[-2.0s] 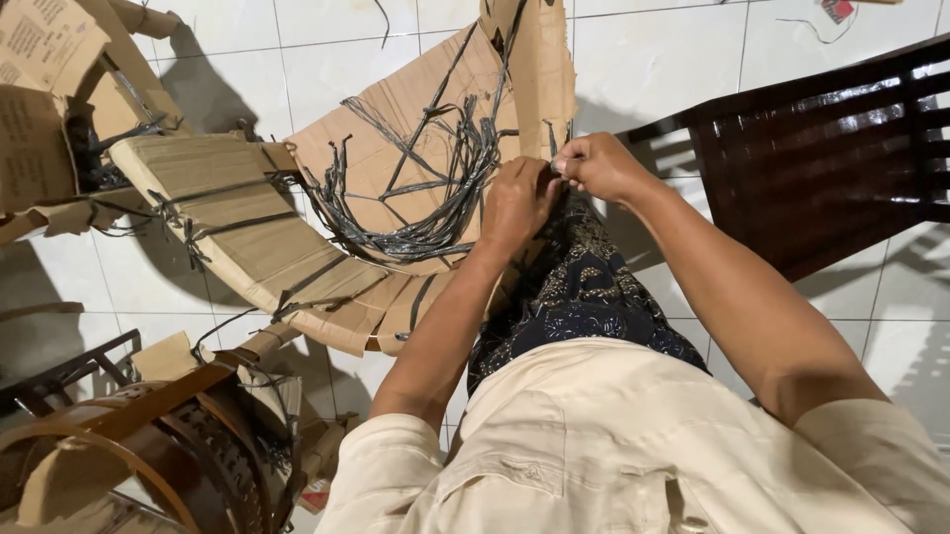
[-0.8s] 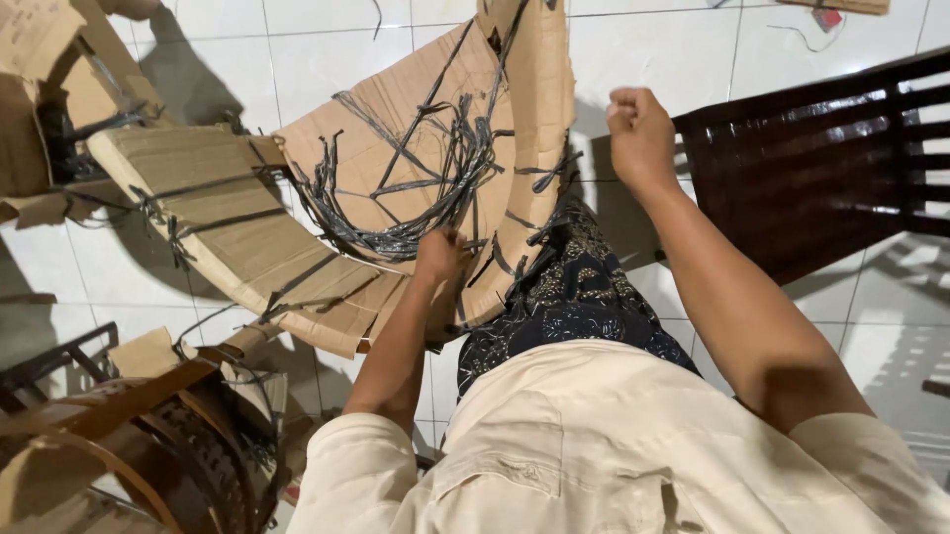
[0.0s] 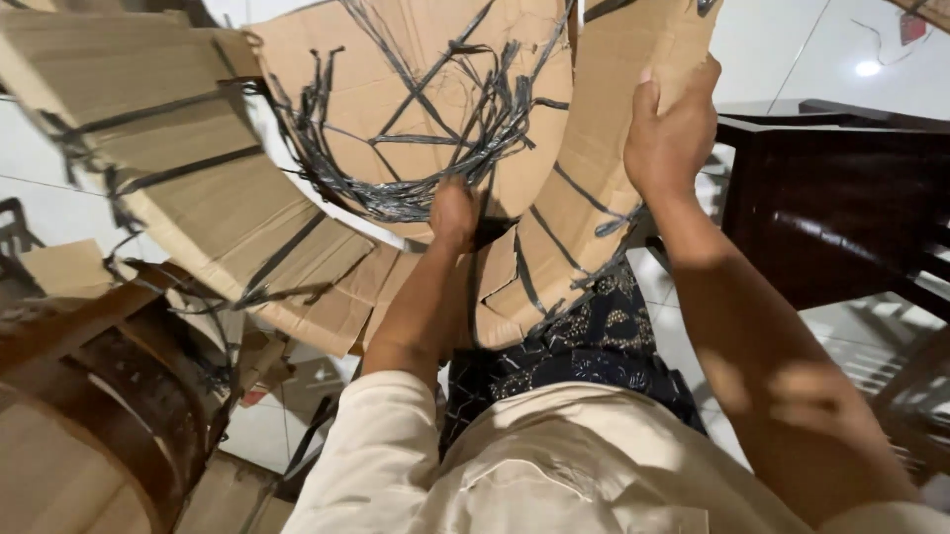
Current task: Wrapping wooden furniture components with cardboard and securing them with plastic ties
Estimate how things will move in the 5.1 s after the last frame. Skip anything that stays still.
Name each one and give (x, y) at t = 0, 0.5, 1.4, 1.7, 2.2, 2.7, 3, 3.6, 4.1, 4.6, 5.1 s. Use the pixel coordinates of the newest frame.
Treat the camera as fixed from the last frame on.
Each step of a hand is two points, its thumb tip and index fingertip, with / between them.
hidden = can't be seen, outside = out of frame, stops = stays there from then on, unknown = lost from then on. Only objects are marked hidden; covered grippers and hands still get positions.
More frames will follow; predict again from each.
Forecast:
dark gray plastic tie: hidden hidden (511, 123) (498, 122) (429, 131) (412, 185) (511, 185) (612, 165) (618, 172) (594, 151) (549, 85)
left hand: (475, 189)/(467, 186) (482, 149)/(492, 141) (514, 148)/(515, 133) (498, 125)/(500, 135) (431, 153)/(436, 152) (417, 198)/(427, 200) (510, 193)/(516, 191) (536, 226)/(541, 220) (512, 219)/(505, 179) (557, 187)/(564, 192) (549, 108)/(542, 108)
right hand: (656, 74)/(684, 65) (656, 63)/(687, 49) (653, 62)/(684, 43) (651, 71)/(686, 58) (649, 75)/(685, 57) (646, 78)/(694, 51) (511, 203)/(506, 159) (716, 72)/(677, 84) (707, 76)/(661, 97) (646, 140)/(620, 154) (706, 101)/(691, 97)

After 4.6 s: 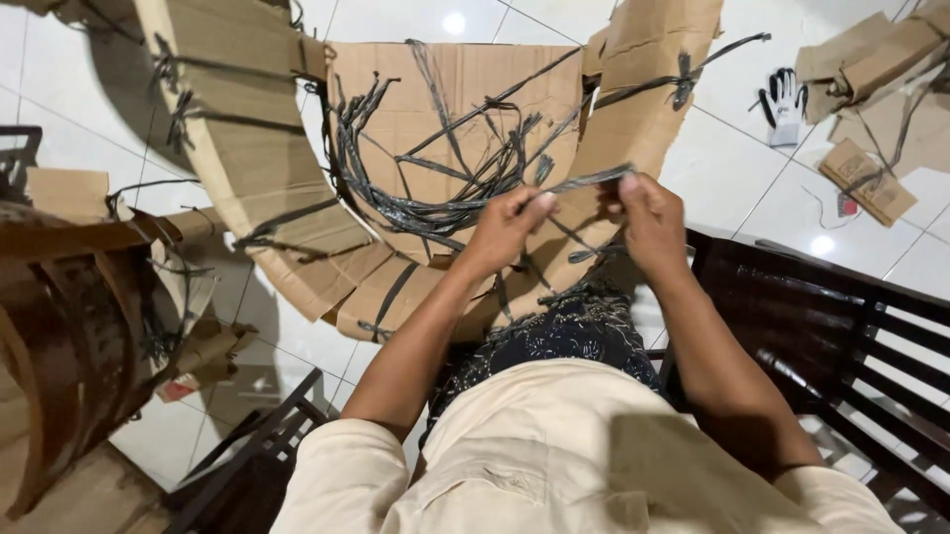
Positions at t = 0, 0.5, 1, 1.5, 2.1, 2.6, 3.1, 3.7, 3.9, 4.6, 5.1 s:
dark gray plastic tie: (585, 181) (559, 154) (545, 165) (567, 134) (687, 136) (675, 128) (670, 121) (662, 132) (656, 133) (655, 134) (684, 142)
left hand: (551, 201)/(555, 209) (554, 170)/(549, 171) (549, 176)/(547, 181) (566, 123)/(552, 129) (662, 110)/(677, 109) (664, 152)/(671, 140) (659, 112)/(654, 126) (656, 123)/(653, 112) (644, 144)/(640, 139) (628, 136)/(620, 142) (664, 114)/(666, 130)
right hand: (625, 180)/(604, 190) (676, 191)/(666, 187) (574, 228)/(579, 191) (641, 166)/(640, 178) (700, 147)/(687, 155) (680, 132)/(688, 134) (664, 142)/(679, 110) (668, 134)/(659, 139) (666, 131)/(659, 136) (693, 148)/(689, 162) (737, 174)/(730, 178)

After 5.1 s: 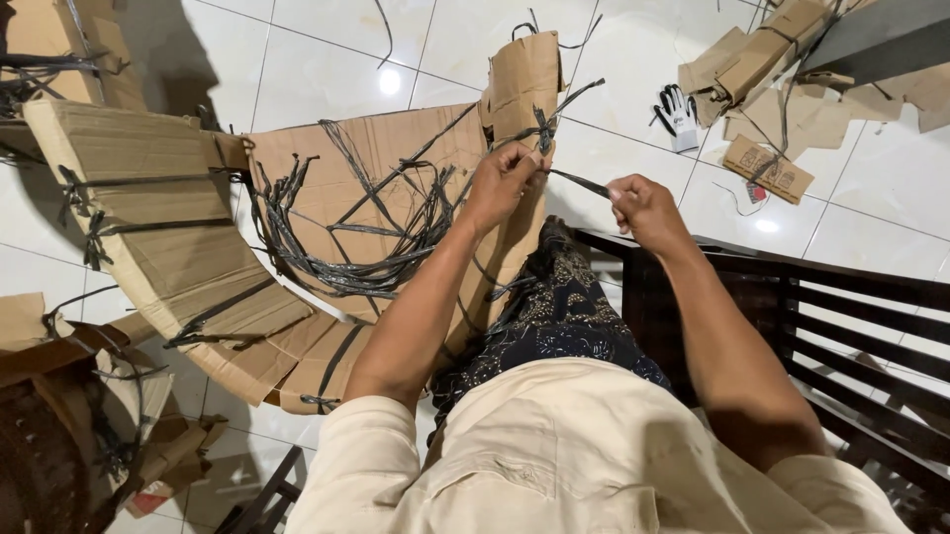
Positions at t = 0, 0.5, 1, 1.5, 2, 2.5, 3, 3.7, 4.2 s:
dark gray plastic tie: (561, 174) (568, 176) (550, 154) (546, 148) (542, 152) (540, 147) (544, 148) (543, 169) (547, 164)
left hand: (533, 155)/(540, 167) (548, 166)/(550, 167) (549, 170)/(549, 166) (544, 157)/(542, 162) (534, 152)/(528, 136) (539, 173)/(537, 133) (537, 171)/(540, 127) (531, 183)/(533, 166) (541, 179)/(536, 178)
right hand: (615, 193)/(612, 196) (631, 189)/(627, 200) (587, 137)/(570, 123) (561, 158)/(556, 165) (551, 158)/(554, 161) (550, 158)/(548, 154) (553, 165)/(550, 164) (549, 171)/(545, 174) (553, 163)/(554, 165)

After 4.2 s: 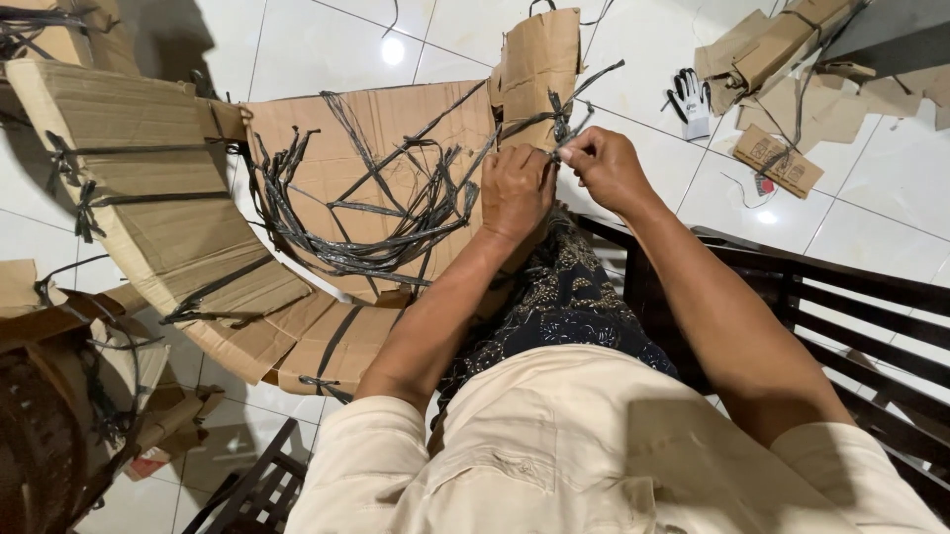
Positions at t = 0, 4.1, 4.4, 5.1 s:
left hand: (551, 167)/(546, 166) (494, 290)/(481, 267) (487, 290)/(477, 268) (425, 229)/(434, 218)

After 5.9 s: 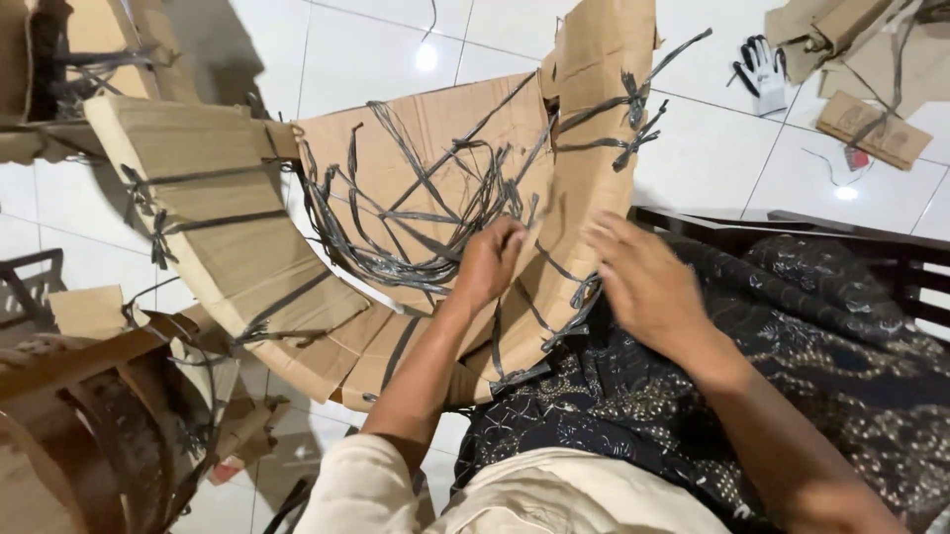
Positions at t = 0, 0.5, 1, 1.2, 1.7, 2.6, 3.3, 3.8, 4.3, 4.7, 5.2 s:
dark gray plastic tie: (520, 220) (560, 245) (502, 185) (533, 187) (539, 182) (650, 215) (682, 177) (652, 203) (645, 191) (643, 185) (624, 181)
left hand: (524, 236)/(526, 235) (539, 242)/(541, 242) (504, 204)/(503, 211) (544, 197)/(540, 206) (551, 198)/(550, 207) (608, 186)/(610, 199) (695, 166)/(707, 153) (633, 182)/(634, 179) (638, 200)/(638, 200) (631, 178)/(617, 190) (610, 167)/(597, 193)
right hand: (601, 267)/(585, 235) (589, 253)/(597, 265) (696, 224)/(683, 223) (645, 218)/(640, 215) (586, 221)/(576, 216) (670, 224)/(665, 232) (652, 189)/(640, 193) (680, 210)/(683, 210) (662, 188)/(661, 188) (665, 197)/(656, 191) (644, 200)/(653, 173)

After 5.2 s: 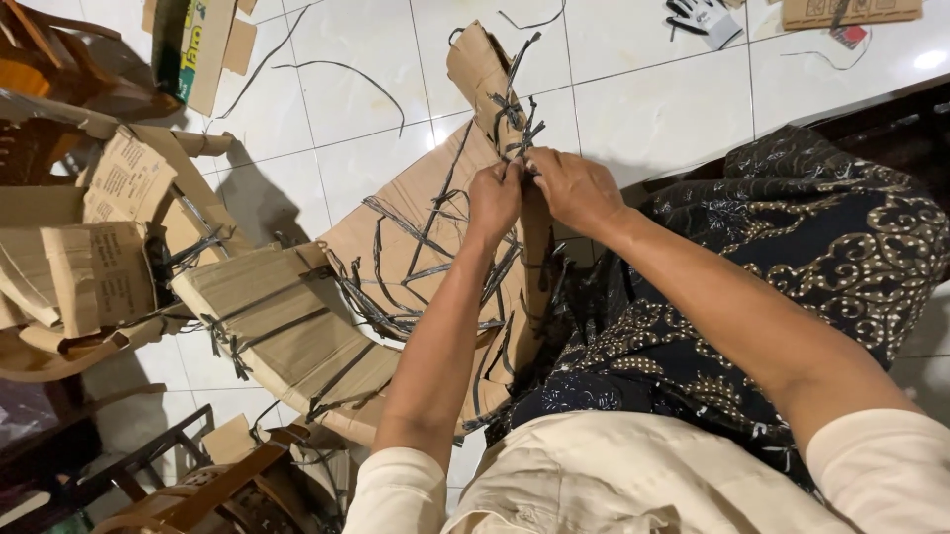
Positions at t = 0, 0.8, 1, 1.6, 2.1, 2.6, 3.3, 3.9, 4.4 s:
dark gray plastic tie: (525, 172) (524, 183) (530, 184) (534, 179) (542, 161) (545, 172) (525, 162) (526, 162) (532, 159)
left hand: (516, 166)/(521, 189) (503, 175)/(510, 173) (544, 198)/(532, 193) (505, 187)/(510, 207) (546, 172)/(544, 165) (543, 180)/(551, 173) (528, 166)/(520, 153) (528, 184)/(517, 148) (523, 187)/(522, 156)
right hand: (537, 180)/(532, 157) (535, 181)/(533, 188) (539, 176)/(538, 186) (574, 160)/(580, 173) (564, 160)/(565, 172) (551, 164)/(537, 165) (540, 166)/(535, 167) (539, 166)/(533, 164) (550, 172)/(538, 173)

